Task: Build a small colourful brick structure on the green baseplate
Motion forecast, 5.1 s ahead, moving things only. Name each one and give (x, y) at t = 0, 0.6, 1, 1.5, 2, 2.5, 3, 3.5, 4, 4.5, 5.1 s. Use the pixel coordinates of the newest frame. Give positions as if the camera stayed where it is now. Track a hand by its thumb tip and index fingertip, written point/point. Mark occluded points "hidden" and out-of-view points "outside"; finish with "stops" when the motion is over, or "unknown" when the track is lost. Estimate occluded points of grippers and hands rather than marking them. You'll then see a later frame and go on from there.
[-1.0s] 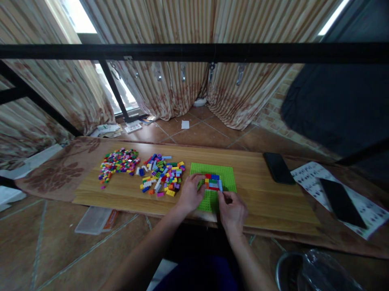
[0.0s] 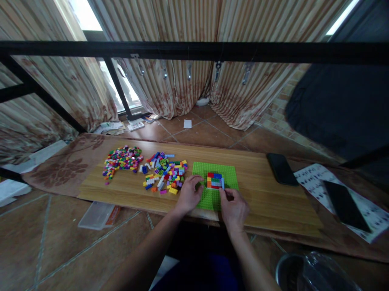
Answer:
left hand: (201, 187)/(206, 181) (201, 187)/(206, 182) (201, 187)/(206, 181) (203, 183)/(206, 177) (211, 175)/(214, 173) (212, 175)/(214, 175) (214, 176)/(215, 175) (213, 176)/(215, 174) (197, 193)/(199, 186) (157, 199)/(159, 193) (157, 200)/(159, 193)
right hand: (222, 188)/(224, 192) (223, 190)/(223, 188) (226, 181)/(223, 179) (225, 180)/(223, 178) (228, 177)/(225, 177) (225, 177)/(223, 178) (224, 177)/(223, 178) (224, 177)/(223, 178) (234, 183)/(231, 182) (216, 197)/(212, 196) (181, 193)/(177, 189)

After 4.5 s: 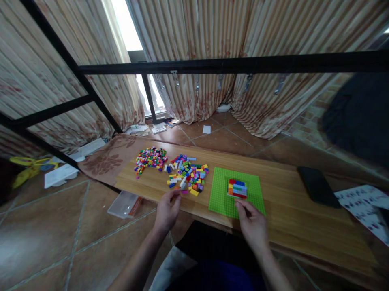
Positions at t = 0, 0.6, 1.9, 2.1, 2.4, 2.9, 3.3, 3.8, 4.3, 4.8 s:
left hand: (180, 197)/(181, 191) (179, 197)/(182, 191) (225, 188)/(229, 187) (228, 187)/(232, 187) (228, 182)/(231, 183) (228, 182)/(231, 183) (229, 182)/(233, 183) (228, 182)/(232, 183) (228, 182)/(231, 182) (224, 182)/(228, 180)
right hand: (238, 204)/(234, 202) (202, 194)/(198, 190) (229, 191)/(224, 187) (233, 190)/(229, 184) (251, 187)/(248, 184) (250, 187)/(246, 184) (250, 188)/(246, 184) (250, 189)/(246, 184) (249, 189)/(246, 184) (254, 188)/(248, 184)

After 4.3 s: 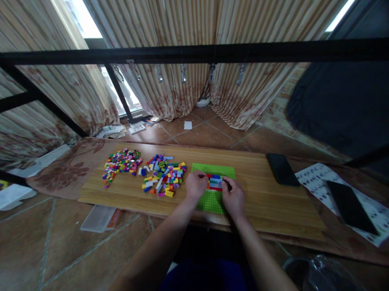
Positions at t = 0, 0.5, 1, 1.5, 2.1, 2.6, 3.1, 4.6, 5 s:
yellow brick: (169, 193) (169, 193) (169, 193) (169, 193) (169, 193) (169, 193) (168, 193) (218, 184) (218, 184)
grey-blue narrow brick: (159, 187) (159, 187) (159, 187) (159, 187) (159, 187) (159, 187) (158, 185) (210, 184) (209, 183)
left hand: (205, 178)/(208, 178) (201, 178)/(204, 176) (203, 184)/(207, 176) (203, 185)/(208, 184) (202, 186)/(209, 185) (155, 193)/(157, 189) (157, 192)/(158, 191) (208, 185)/(213, 183) (206, 186)/(207, 178)
right hand: (224, 182)/(221, 178) (228, 181)/(223, 177) (224, 182)/(221, 178) (224, 183)/(220, 178) (224, 184)/(221, 179) (222, 184)/(221, 179) (171, 198)/(166, 194) (222, 186)/(218, 183) (221, 186)/(221, 182)

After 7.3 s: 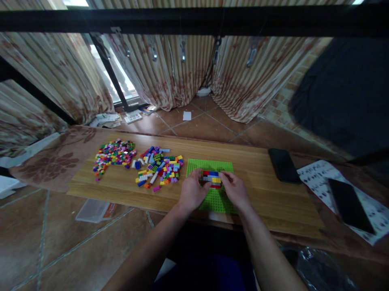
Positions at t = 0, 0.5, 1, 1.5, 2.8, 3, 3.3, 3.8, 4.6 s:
grey-blue narrow brick: (206, 180) (206, 179) (174, 168) (161, 166) hidden hidden hidden hidden hidden
left hand: (209, 184)/(203, 171) (207, 182)/(206, 174) (175, 170)/(174, 167) (166, 173)/(166, 168) (168, 180)/(147, 168) (169, 177)/(148, 165) (167, 175)/(149, 164) (164, 175)/(152, 165) (165, 175)/(154, 166)
right hand: (220, 173)/(219, 173) (222, 174)/(219, 174) (223, 175)/(219, 174) (223, 175)/(220, 175) (233, 188)/(232, 182) stops

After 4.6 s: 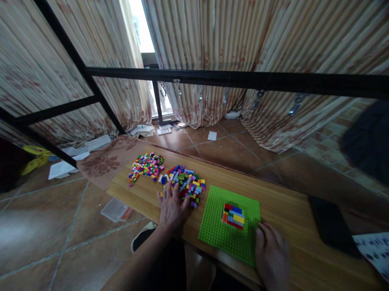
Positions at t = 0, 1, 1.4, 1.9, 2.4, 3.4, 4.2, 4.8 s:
left hand: (187, 196)/(179, 184) (185, 198)/(179, 183) (229, 209)/(230, 196) (235, 208)/(238, 202) (235, 211)/(241, 205) (241, 220)/(246, 213) (240, 213)/(245, 205) (229, 190)/(232, 189)
right hand: (257, 233)/(258, 225) (260, 229)/(256, 223) (263, 227)/(258, 222) (247, 212)/(245, 207) (244, 214)/(243, 208) (243, 219)/(241, 208) (241, 220)/(238, 206) (245, 211)/(245, 199)

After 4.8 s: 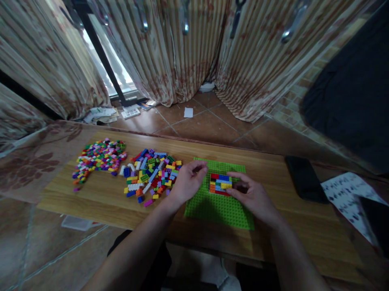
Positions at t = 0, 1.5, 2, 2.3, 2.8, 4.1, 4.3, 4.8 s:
left hand: (208, 169)/(211, 166) (199, 167)/(205, 166) (201, 169)/(207, 169) (204, 170)/(209, 170) (210, 178)/(213, 176) stops
right hand: (227, 189)/(226, 175) (192, 193)/(189, 198) (194, 192)/(190, 197) (235, 171)/(233, 169) (232, 174)/(233, 171) (224, 176)/(223, 174) (223, 177)/(221, 175) (235, 179)/(237, 180)

